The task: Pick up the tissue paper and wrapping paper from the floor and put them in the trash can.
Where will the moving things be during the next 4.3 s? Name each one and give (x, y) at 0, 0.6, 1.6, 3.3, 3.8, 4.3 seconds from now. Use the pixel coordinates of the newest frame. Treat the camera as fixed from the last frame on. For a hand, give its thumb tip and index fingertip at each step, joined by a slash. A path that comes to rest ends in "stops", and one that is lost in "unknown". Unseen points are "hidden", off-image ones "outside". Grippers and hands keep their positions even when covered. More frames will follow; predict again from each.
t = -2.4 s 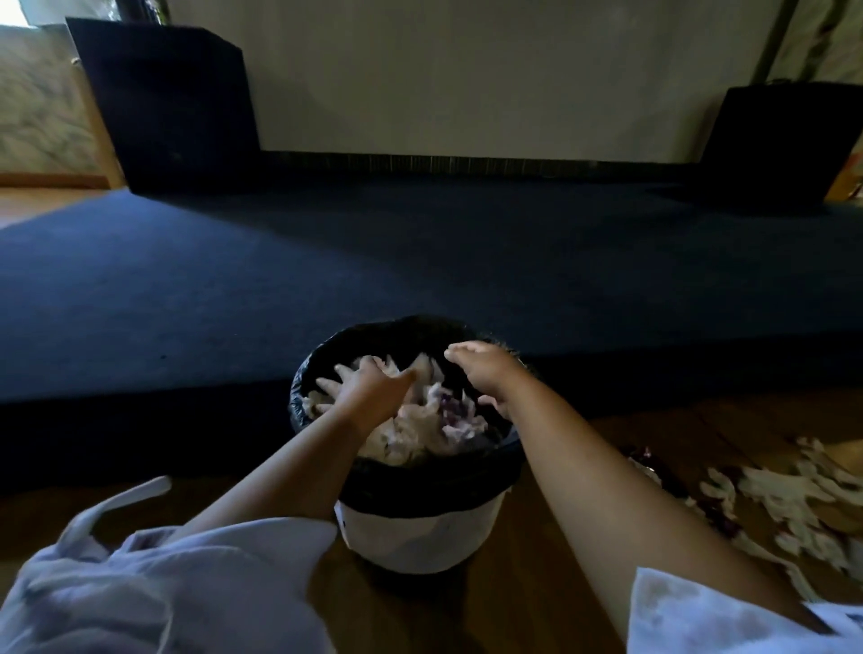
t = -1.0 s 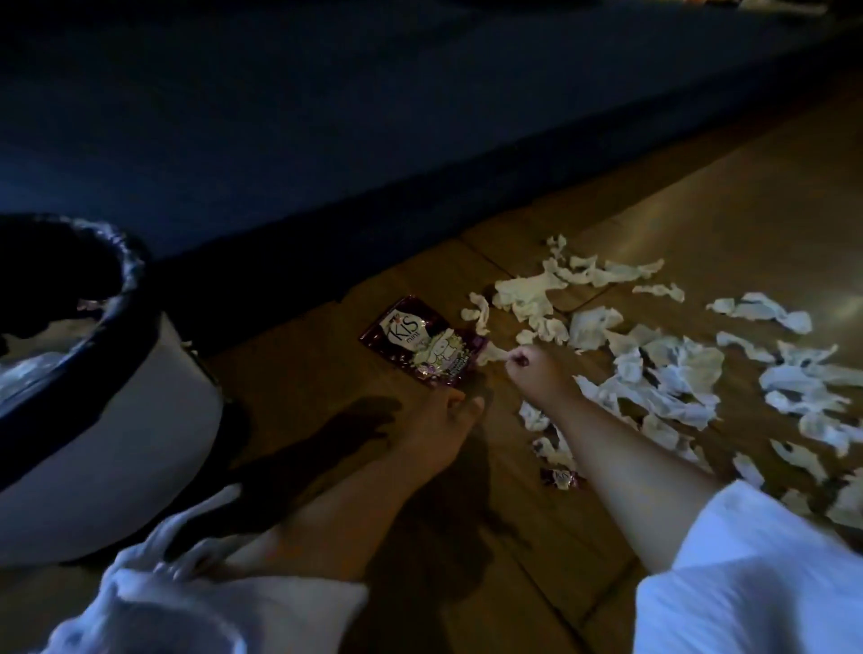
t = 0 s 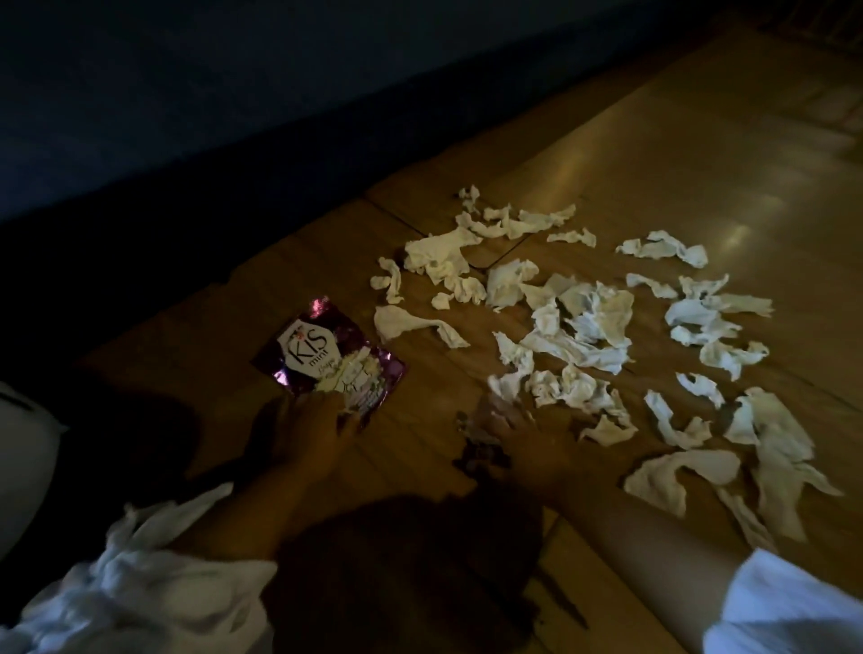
purple KIS mint wrapper: (330, 360) (344, 369) outside hidden hidden hidden
small wrapper with tissue scrap: (485, 434) (450, 419) outside hidden hidden hidden
small crumpled white tissue: (577, 394) (577, 394) (577, 394) (577, 394) (577, 394) (570, 457)
curved white tissue strip: (678, 475) (678, 475) (678, 475) (678, 475) (670, 482) (644, 483)
left hand: (355, 410)/(344, 401) (321, 403)/(288, 373) outside unknown
right hand: (472, 461)/(473, 412) (465, 427)/(459, 405) outside unknown

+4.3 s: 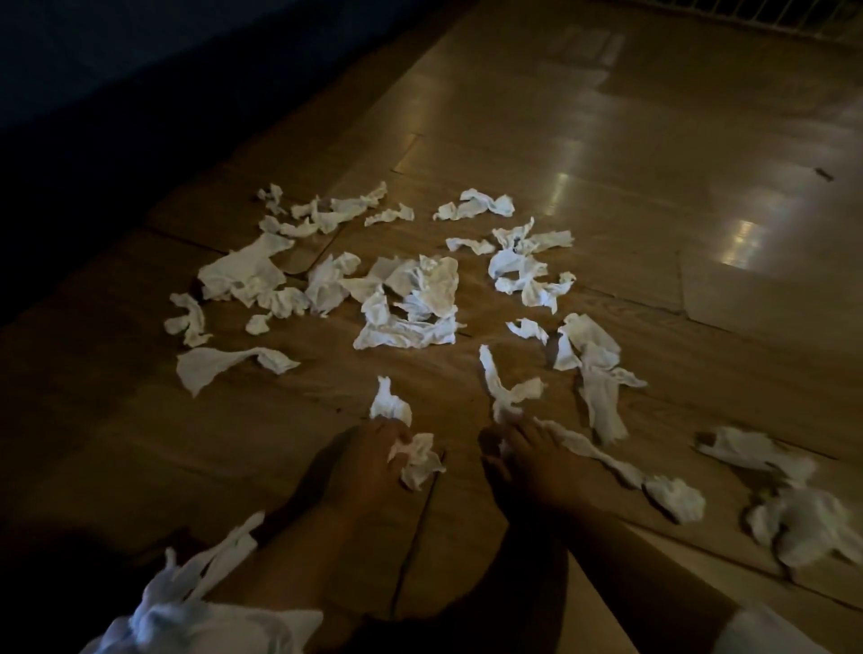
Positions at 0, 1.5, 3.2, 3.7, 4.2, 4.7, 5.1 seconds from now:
tapered white tissue strip: (229, 364) (229, 364) (267, 395) (150, 321) outside hidden hidden
small crumpled white tissue: (411, 452) (511, 408) (238, 404) (61, 311) hidden hidden hidden
curved white tissue strip: (510, 432) (653, 458) (383, 470) (264, 343) hidden hidden hidden
long twisted white tissue: (627, 472) (694, 440) (359, 463) outside hidden hidden hidden
white tissue wad: (805, 523) (805, 523) (433, 453) (102, 486) hidden hidden hidden
left hand: (411, 442)/(415, 423) (494, 430)/(487, 410) (240, 399)/(238, 394) (130, 276)/(133, 310) unknown
right hand: (491, 454)/(496, 424) (664, 446)/(678, 439) (350, 494)/(358, 467) (208, 344)/(212, 358) unknown

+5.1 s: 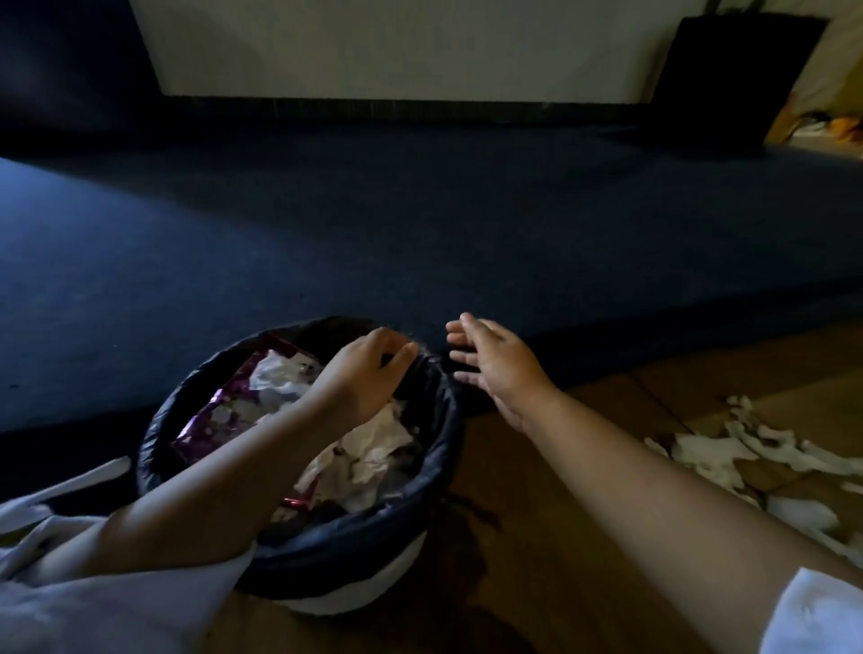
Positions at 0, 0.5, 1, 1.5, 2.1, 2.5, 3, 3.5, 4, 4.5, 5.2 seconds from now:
large crumpled tissue clump: outside outside outside outside outside outside outside (784, 550) (810, 571) (793, 500) (396, 357)
long folded white tissue: outside outside outside outside outside outside outside (862, 648) outside (851, 523) (441, 343)
left hand: (417, 339)/(411, 347) (838, 516)/(804, 495) outside outside outside outside (860, 538)/(856, 543) (786, 503)/(778, 514) (806, 578)/(805, 540) (820, 487)/(810, 488) (360, 302)/(379, 320)
right hand: (463, 317)/(444, 331) (843, 504)/(837, 489) outside outside outside outside outside (837, 625)/(820, 588) (851, 608)/(852, 589) (836, 503)/(834, 509) (423, 296)/(418, 319)

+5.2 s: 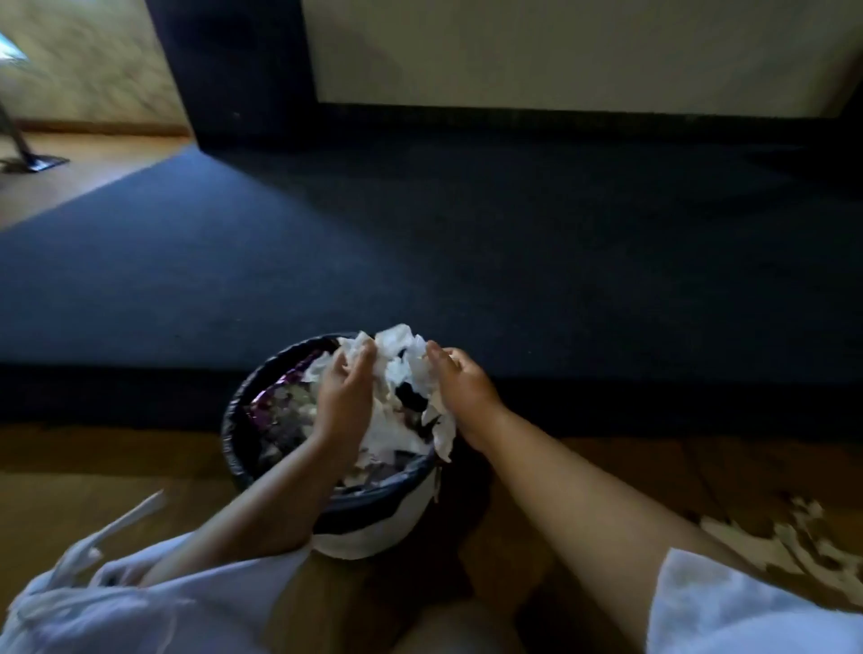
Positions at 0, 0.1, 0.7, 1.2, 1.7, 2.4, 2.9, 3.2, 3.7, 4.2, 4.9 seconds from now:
broad flat white tissue: (748, 546) (748, 546) (748, 546) (748, 546) (748, 546) (747, 595) (700, 563) (711, 571) (708, 585) (711, 588) (700, 591)
large crumpled tissue clump: (382, 391) (354, 391) (354, 416) hidden hidden hidden hidden hidden hidden hidden hidden
long folded white tissue: (429, 384) (396, 369) hidden hidden hidden hidden hidden hidden hidden hidden hidden
branching white tissue strip: outside outside outside outside outside outside outside outside (809, 556) (783, 530) (856, 641)
small curled tissue scrap: (667, 538) (667, 538) (667, 538) (667, 538) (671, 539) (726, 547) hidden hidden hidden hidden hidden
left hand: (369, 346)/(375, 362) (330, 338)/(336, 350) (458, 391)/(447, 374) (689, 543)/(681, 532) (672, 566)/(667, 527) (735, 564)/(748, 546) (685, 562)/(695, 538) (720, 574)/(696, 558) (705, 569)/(700, 534) (710, 571)/(702, 540) (700, 581)/(692, 564)
right hand: (425, 345)/(421, 360) (394, 341)/(393, 352) (508, 383)/(491, 396) (747, 613)/(745, 625) (725, 613)/(715, 585) (792, 609)/(794, 594) (745, 642)/(732, 641) outside/(858, 582) (764, 536)/(767, 526) (770, 525)/(773, 509) outside

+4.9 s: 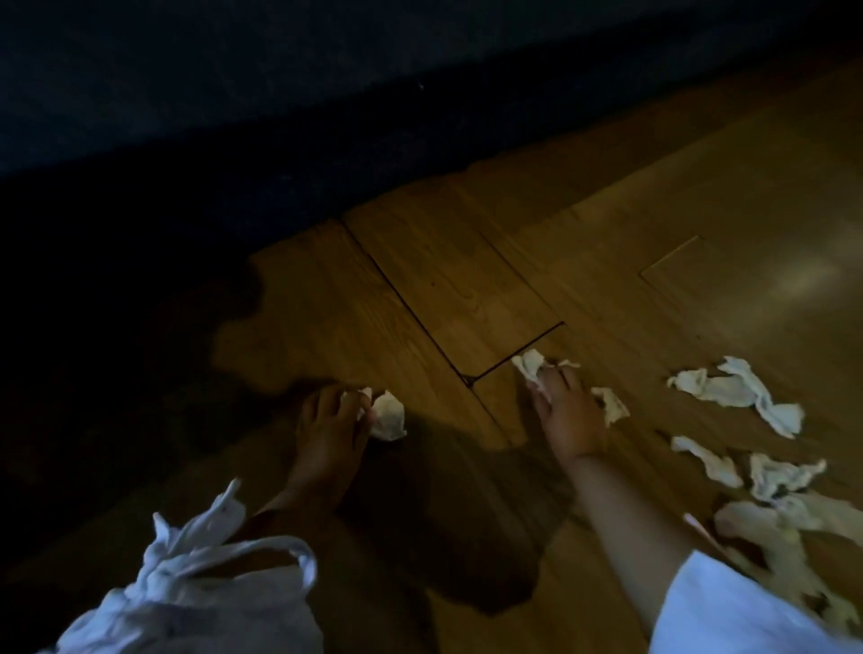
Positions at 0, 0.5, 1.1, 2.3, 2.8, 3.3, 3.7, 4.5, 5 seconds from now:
bent twisted white tissue: (738, 391) (738, 391) (738, 391) (738, 391) (738, 391) (738, 391) (729, 390) (652, 393) (281, 491)
curled white tissue clump: (769, 546) (769, 546) (769, 546) (769, 546) (769, 546) (671, 446) (693, 449) (572, 473) outside
ragged white tissue piece: (802, 492) (802, 492) (802, 492) (802, 492) (802, 492) (699, 470) (776, 435) (674, 415) (328, 571)
branching white tissue strip: (535, 365) outside hidden hidden hidden hidden hidden hidden hidden
short white tissue strip: (607, 403) (126, 539) hidden hidden hidden hidden hidden hidden hidden
left hand: (371, 411)/(367, 389) outside unknown
right hand: (533, 390)/(538, 379) (38, 365)/(41, 393) unknown

